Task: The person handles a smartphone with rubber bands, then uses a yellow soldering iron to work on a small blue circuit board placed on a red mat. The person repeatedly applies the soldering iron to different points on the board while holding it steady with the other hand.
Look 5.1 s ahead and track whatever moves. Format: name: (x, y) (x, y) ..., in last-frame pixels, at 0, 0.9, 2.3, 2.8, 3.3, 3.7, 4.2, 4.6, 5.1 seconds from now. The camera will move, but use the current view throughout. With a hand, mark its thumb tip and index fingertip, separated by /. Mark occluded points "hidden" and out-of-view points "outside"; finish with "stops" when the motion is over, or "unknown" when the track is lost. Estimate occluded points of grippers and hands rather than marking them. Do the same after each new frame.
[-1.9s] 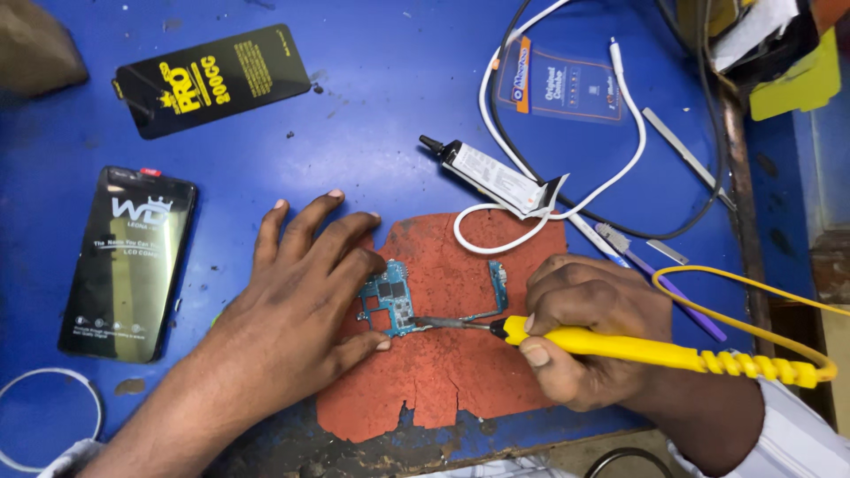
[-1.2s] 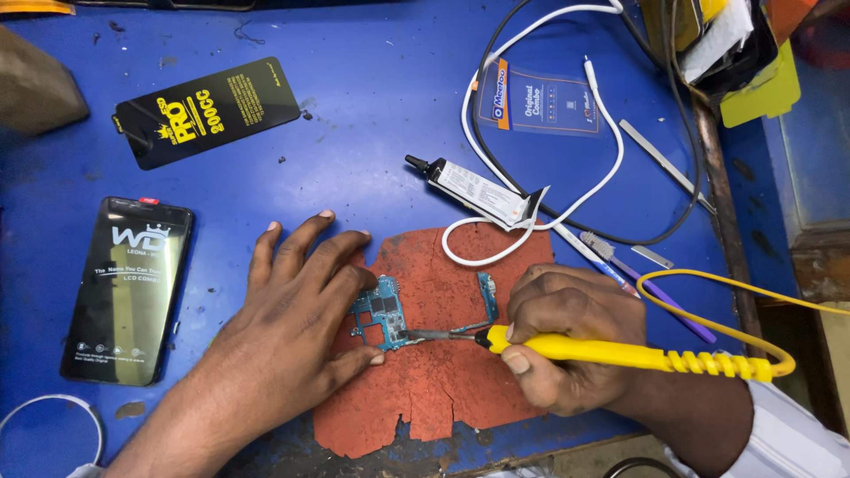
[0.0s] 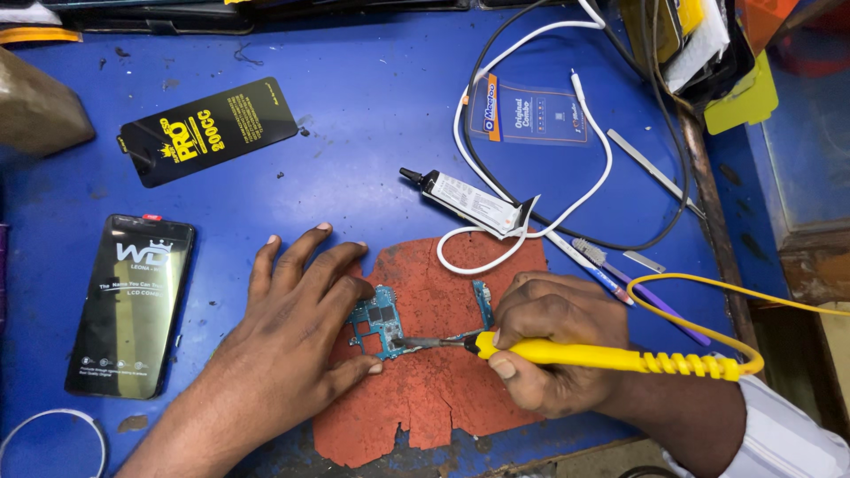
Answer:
right hand: (493, 352)/(508, 335) (492, 353)/(507, 332) (491, 342)/(510, 328) (490, 345)/(507, 328) (491, 343)/(508, 324) (492, 343)/(509, 326) (491, 340)/(509, 325) stops

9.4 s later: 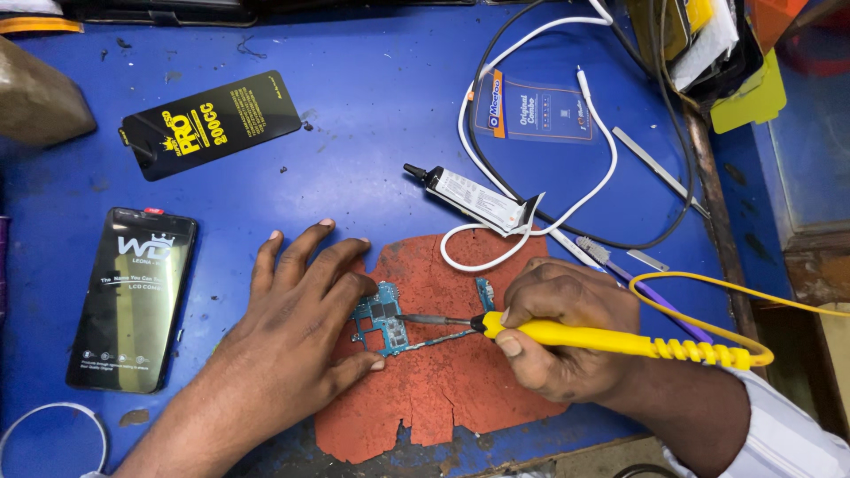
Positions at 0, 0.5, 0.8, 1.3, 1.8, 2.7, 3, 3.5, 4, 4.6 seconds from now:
yellow soldering iron: (576, 337) (575, 336) (602, 332) (800, 174) (775, 173) (732, 170) (610, 194) (589, 257) (604, 300) (587, 308)
left hand: (378, 365)/(367, 284) (379, 364)/(368, 284) (379, 363)/(370, 285) (389, 358)/(386, 271) (395, 353)/(390, 266) (381, 322)/(362, 267) (324, 255)/(314, 254) (374, 326)/(362, 268) (388, 362)/(381, 271) (388, 367)/(387, 270)
right hand: (499, 328)/(519, 314) (498, 329)/(518, 314) (525, 320)/(540, 303) (793, 106)/(762, 117) unknown

